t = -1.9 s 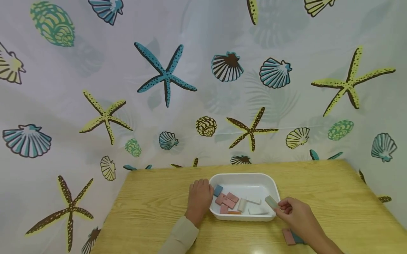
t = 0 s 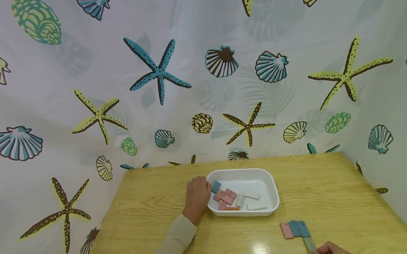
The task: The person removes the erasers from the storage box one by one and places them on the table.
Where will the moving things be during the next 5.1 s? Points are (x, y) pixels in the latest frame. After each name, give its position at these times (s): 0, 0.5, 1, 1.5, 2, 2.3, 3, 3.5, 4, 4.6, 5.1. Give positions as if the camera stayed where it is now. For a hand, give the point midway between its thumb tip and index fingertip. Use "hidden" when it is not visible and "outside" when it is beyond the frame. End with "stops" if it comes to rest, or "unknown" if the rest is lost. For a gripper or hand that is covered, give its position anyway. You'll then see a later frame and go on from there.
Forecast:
pink eraser: (231, 193) (231, 193) (231, 193) (231, 193) (231, 193) (231, 193) (230, 193) (230, 192) (231, 193) (246, 192) (260, 197)

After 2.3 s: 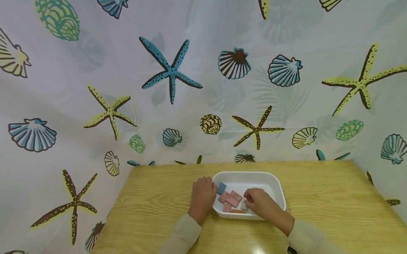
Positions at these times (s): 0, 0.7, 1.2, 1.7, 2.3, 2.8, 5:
pink eraser: (236, 195) (235, 195) (236, 195) (236, 196) (252, 195) (267, 201) hidden
right hand: (244, 195) (239, 193) (239, 194) (240, 195) (253, 194) (268, 201) unknown

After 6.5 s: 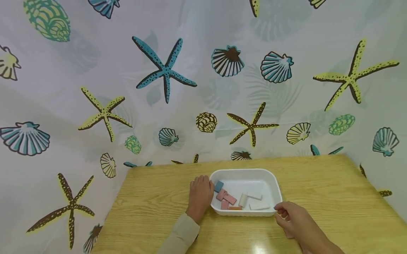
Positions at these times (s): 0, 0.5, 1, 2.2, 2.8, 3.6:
pink eraser: (230, 199) (230, 199) (230, 199) (228, 198) (229, 194) (238, 190)
right hand: (272, 209) (246, 199) (234, 198) (232, 197) (230, 193) (240, 190)

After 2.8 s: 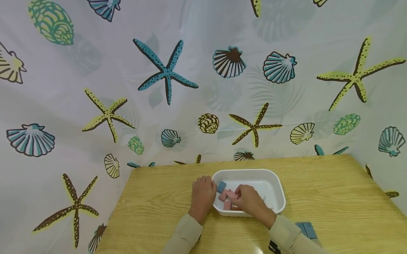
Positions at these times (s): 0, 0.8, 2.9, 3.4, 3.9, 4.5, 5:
pink eraser: (232, 195) (241, 191) (301, 249) (300, 248) (299, 245) (300, 249) (300, 249)
right hand: (233, 194) (243, 192) (299, 249) (297, 249) (295, 243) (269, 213) (248, 202)

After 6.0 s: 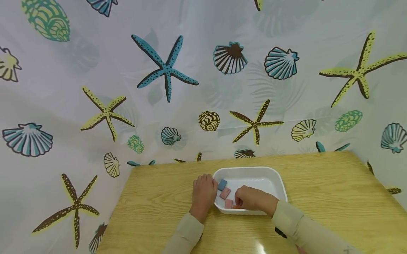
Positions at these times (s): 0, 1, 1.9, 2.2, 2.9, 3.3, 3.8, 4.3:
orange eraser: (238, 207) (251, 197) (298, 208) (313, 214) (322, 225) (321, 226) (321, 226) (323, 230)
right hand: (236, 202) (250, 194) (293, 206) (309, 212) (317, 219) (315, 219) (314, 221) (305, 204)

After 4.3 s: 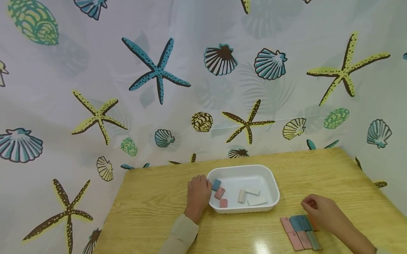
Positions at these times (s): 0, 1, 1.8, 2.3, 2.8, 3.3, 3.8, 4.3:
white eraser: (252, 191) (252, 191) (251, 191) (249, 185) (260, 187) (278, 195) (300, 209) (320, 226)
right hand: (297, 200) (252, 186) (253, 189) (252, 184) (261, 186) (278, 195) (300, 209) (319, 226)

